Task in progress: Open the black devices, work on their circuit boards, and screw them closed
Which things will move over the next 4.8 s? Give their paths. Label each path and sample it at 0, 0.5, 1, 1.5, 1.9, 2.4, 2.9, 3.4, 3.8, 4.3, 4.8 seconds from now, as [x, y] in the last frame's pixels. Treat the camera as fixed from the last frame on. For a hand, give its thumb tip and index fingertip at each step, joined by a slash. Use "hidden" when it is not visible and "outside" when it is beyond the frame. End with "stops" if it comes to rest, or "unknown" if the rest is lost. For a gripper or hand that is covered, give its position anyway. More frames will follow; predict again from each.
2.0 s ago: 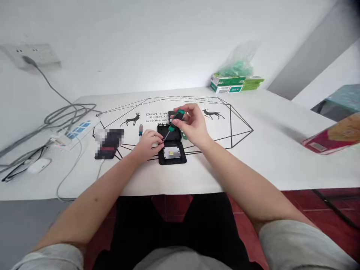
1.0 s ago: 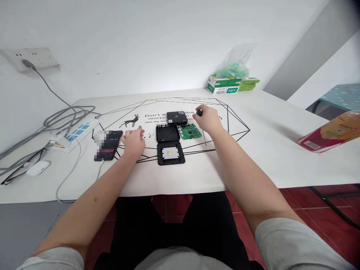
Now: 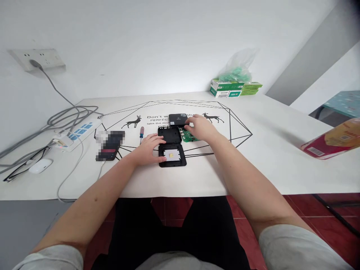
silver metal plate with yellow pad: [172, 155] [170, 154] [191, 151] stops
green circuit board: [188, 136] [188, 136] [188, 136] [188, 134] [188, 135] [185, 126] [167, 131] [165, 134] [166, 134] stops
left hand: [165, 159]/[166, 144] [162, 155]/[166, 151] [162, 154]/[167, 142] [161, 154]/[166, 143] [161, 151]/[165, 144] [160, 147]/[162, 142] [158, 144]/[160, 137] [158, 144]/[160, 142] [158, 143]/[160, 142] [158, 144]/[160, 142] [158, 143]/[158, 139]
right hand: [186, 126]/[185, 126] [172, 162]/[172, 155] [196, 156]/[194, 148] [191, 145]/[188, 141] [195, 144]/[191, 143] [192, 128]/[192, 129] [172, 135]/[171, 135] [169, 138]/[167, 139] [168, 138]/[170, 136] [168, 139]/[180, 141] [172, 138]/[180, 141]

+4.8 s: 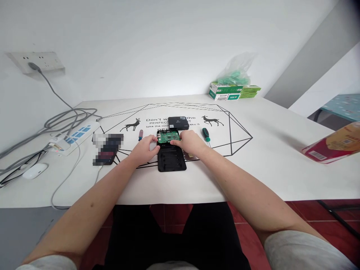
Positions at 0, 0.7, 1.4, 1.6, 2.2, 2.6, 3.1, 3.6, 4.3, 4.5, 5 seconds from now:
silver metal plate with yellow pad: [190, 157] [190, 157] [190, 157] [190, 157] [190, 157] [190, 157] [190, 157] [190, 157] [191, 154] [190, 152] [171, 157]
left hand: [157, 147]/[157, 143] [158, 148]/[158, 144] [159, 150]/[161, 149] [158, 150]/[162, 149] [159, 149]/[163, 149] [159, 149]/[162, 147] [159, 148]/[162, 147] [160, 151]/[161, 145] [164, 167]/[163, 156] [164, 168]/[163, 157] [163, 162]/[163, 157]
right hand: [171, 142]/[179, 145] [171, 144]/[178, 140] [171, 144]/[177, 141] [171, 144]/[177, 141] [168, 143]/[167, 143] [169, 144]/[168, 148] [169, 144]/[168, 148] [186, 155]/[190, 148] [194, 164]/[190, 151] [194, 158]/[190, 151] [173, 164]/[171, 158]

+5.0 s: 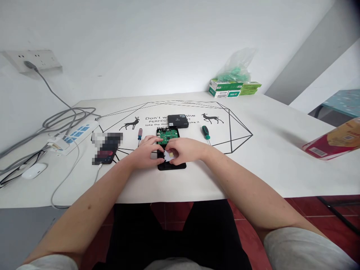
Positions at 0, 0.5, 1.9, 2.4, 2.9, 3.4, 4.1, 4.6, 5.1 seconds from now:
green and black screwdriver: [206, 134] [206, 134] [204, 135] [169, 128] [168, 129] [173, 126] [175, 110] [179, 117] [181, 116]
left hand: [162, 161]/[162, 156] [161, 160]/[163, 155] [147, 143]/[151, 141] [146, 142]/[150, 141] [146, 141]/[150, 137] [157, 139]/[154, 135] [160, 123]/[159, 125] [165, 127]/[163, 129] [164, 131]/[164, 134]
right hand: [172, 162]/[170, 157] [170, 165]/[171, 158] [198, 132]/[203, 132] [169, 126]/[173, 125] [168, 127]/[172, 124] [175, 116]/[179, 119] [178, 95]/[182, 103] [189, 103]/[188, 108] [190, 104]/[189, 104]

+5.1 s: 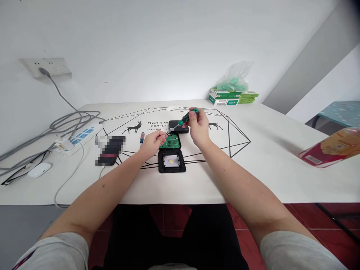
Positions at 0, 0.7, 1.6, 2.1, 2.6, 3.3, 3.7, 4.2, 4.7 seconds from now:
green and black screwdriver: [183, 121] [180, 124] [165, 137] [165, 136] [165, 137] stops
left hand: [165, 135]/[166, 138] [166, 141]/[167, 144] [163, 157]/[165, 160] [163, 157]/[163, 159] [159, 150]/[161, 152] [149, 144]/[149, 139] [147, 142]/[148, 141] stops
right hand: [191, 110]/[190, 111] [187, 114]/[185, 107] [166, 137]/[160, 122] [165, 136]/[160, 121] [170, 133]/[160, 121] [166, 134]/[170, 125] [164, 136]/[166, 126] [172, 129]/[164, 123] [167, 131]/[171, 127]

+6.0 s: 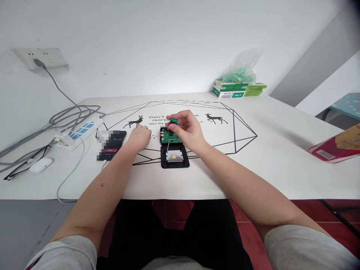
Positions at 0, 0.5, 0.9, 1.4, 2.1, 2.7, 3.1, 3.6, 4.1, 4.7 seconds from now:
green and black screwdriver: [171, 132] [169, 133] [170, 132] [170, 131] [170, 132] [169, 132] [168, 131] [177, 121] [176, 124] [171, 130]
left hand: [149, 136]/[149, 138] [149, 134]/[148, 136] [157, 134]/[156, 138] [165, 136]/[160, 139] [166, 132]/[161, 134] [165, 146]/[163, 145] [165, 148]/[162, 149] [166, 148]/[162, 149] [168, 151]/[165, 152] [166, 157]/[167, 158]
right hand: [169, 126]/[173, 120] [171, 125]/[167, 120] [167, 128]/[168, 117] [166, 130]/[168, 119] [166, 130]/[169, 119] [164, 132]/[168, 120] [167, 132]/[165, 118] [180, 116]/[184, 102] [176, 118]/[180, 106] [173, 128]/[172, 115]

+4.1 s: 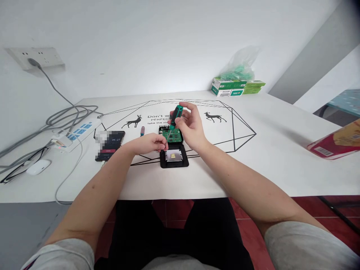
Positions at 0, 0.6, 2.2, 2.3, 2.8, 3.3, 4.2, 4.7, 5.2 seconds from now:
green and black screwdriver: [174, 124] [169, 130] [166, 141] [166, 141] [169, 140] stops
left hand: [167, 150]/[163, 151] [165, 157]/[166, 158] [153, 136]/[155, 135] [151, 136]/[153, 135] [150, 137]/[153, 137] stops
right hand: [175, 118]/[178, 105] [171, 128]/[170, 114] [168, 134]/[162, 127] [169, 133]/[162, 127] [171, 131]/[173, 125] [167, 133]/[165, 126] [165, 134]/[170, 126] [172, 127]/[163, 124] [166, 135]/[173, 126]

